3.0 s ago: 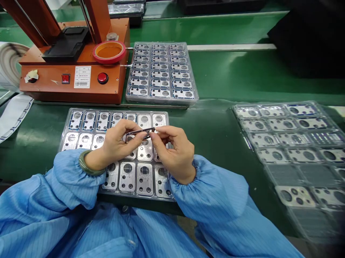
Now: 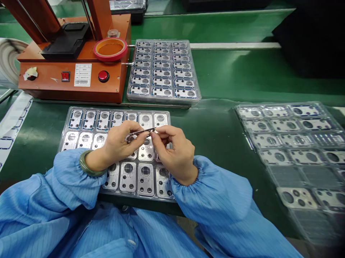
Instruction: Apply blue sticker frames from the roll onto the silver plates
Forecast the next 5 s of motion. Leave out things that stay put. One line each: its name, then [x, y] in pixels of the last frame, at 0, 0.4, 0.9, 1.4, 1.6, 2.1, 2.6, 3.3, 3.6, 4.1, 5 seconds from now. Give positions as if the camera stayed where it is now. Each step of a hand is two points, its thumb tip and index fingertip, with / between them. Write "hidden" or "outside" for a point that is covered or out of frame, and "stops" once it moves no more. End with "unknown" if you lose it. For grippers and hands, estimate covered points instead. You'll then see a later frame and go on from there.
left hand: [148, 134]/[142, 134] [149, 134]/[143, 133] [149, 134]/[143, 133] [147, 135]/[143, 134] [147, 135]/[143, 135] [146, 134]/[142, 132] [146, 136]/[141, 135] [145, 138]/[140, 135] [145, 141]/[140, 135] [145, 141]/[142, 135] [137, 125]/[137, 129]

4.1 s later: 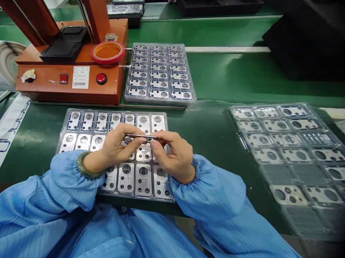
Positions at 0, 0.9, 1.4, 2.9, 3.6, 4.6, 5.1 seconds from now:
left hand: [143, 141]/[140, 136] [134, 126]/[134, 130] [141, 132]/[134, 130] [145, 134]/[139, 131] [145, 137]/[139, 133] [142, 133]/[139, 131] [141, 129]/[137, 133]
right hand: [152, 140]/[149, 136] [153, 137]/[153, 136] [152, 134]/[154, 135] [145, 146]/[142, 148] [155, 133]/[151, 137] [161, 132]/[150, 138] [151, 136]/[151, 144]

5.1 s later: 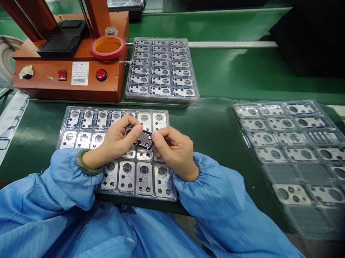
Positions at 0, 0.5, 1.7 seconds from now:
silver plate with blue sticker frame: [140, 137] [144, 119] [142, 123]
left hand: [142, 127]/[138, 131] [132, 114]/[129, 110] [134, 111]/[136, 117]
right hand: [153, 134]/[152, 142] [158, 121]/[154, 130] [155, 124]/[152, 121]

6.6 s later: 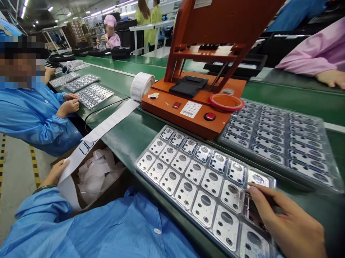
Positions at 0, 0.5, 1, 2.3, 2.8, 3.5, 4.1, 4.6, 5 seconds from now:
white strip of blue stickers: hidden [114, 121] hidden [100, 136] [104, 138] [102, 135] [125, 119] [115, 121] [115, 121]
empty white backing paper: hidden [99, 151] hidden hidden hidden hidden [122, 131] [101, 153] [109, 170]
right hand: [250, 192]/[250, 187] [252, 192]/[252, 188] [256, 193]/[251, 190] [135, 92]/[132, 88] [139, 94]/[138, 86] [142, 92]/[140, 86] [137, 97]/[138, 86] [148, 115]/[144, 106] [200, 149]/[195, 134]

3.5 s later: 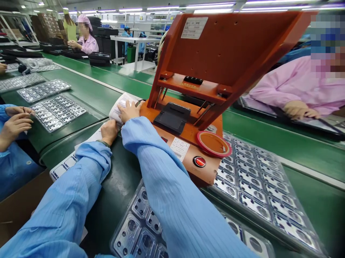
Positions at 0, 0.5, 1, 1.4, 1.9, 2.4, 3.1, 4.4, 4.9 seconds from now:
white strip of blue stickers: [67, 163] [97, 150] [83, 151] [83, 151] [88, 145] [95, 138] [94, 138] [74, 151] [76, 158]
empty white backing paper: hidden outside [46, 234] outside outside hidden hidden hidden hidden
blue sticker frame: hidden hidden hidden hidden hidden hidden hidden [90, 139] [104, 143]
left hand: [116, 124]/[116, 126] [93, 126]/[92, 125] [30, 210]/[30, 204] [50, 193]/[47, 186] [86, 148]/[84, 143] [93, 140]/[87, 140] [94, 142]/[84, 141] [93, 140]/[94, 136] [104, 148]/[101, 138]
right hand: [119, 113]/[118, 105] [113, 120]/[114, 106] [125, 158]/[120, 142] [190, 210]/[182, 185] [229, 242]/[218, 223] [233, 247]/[222, 230] [233, 249]/[221, 234] [232, 251]/[221, 235] [232, 252]/[219, 239]

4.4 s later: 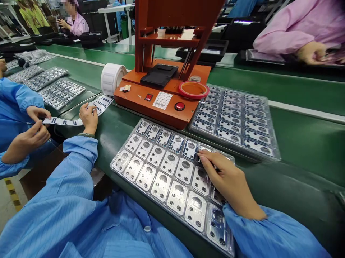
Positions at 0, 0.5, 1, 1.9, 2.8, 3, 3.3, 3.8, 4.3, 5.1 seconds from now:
white strip of blue stickers: [81, 119] [82, 119] [103, 114] stops
blue sticker frame: [93, 110] [103, 108] [171, 133] [240, 166] [240, 166] [234, 167] [228, 166] stops
left hand: [95, 110]/[96, 108] [104, 112]/[100, 104] [177, 136]/[173, 111] [235, 162]/[232, 136] [228, 166]/[219, 167] [223, 165]/[216, 167] [220, 168]/[215, 173] [218, 168]/[214, 173] stops
right hand: [202, 160]/[197, 155] [202, 159]/[195, 157] [236, 161]/[225, 152] [250, 176]/[241, 180] [249, 177]/[242, 181] [242, 174]/[239, 178] [235, 174]/[232, 180] stops

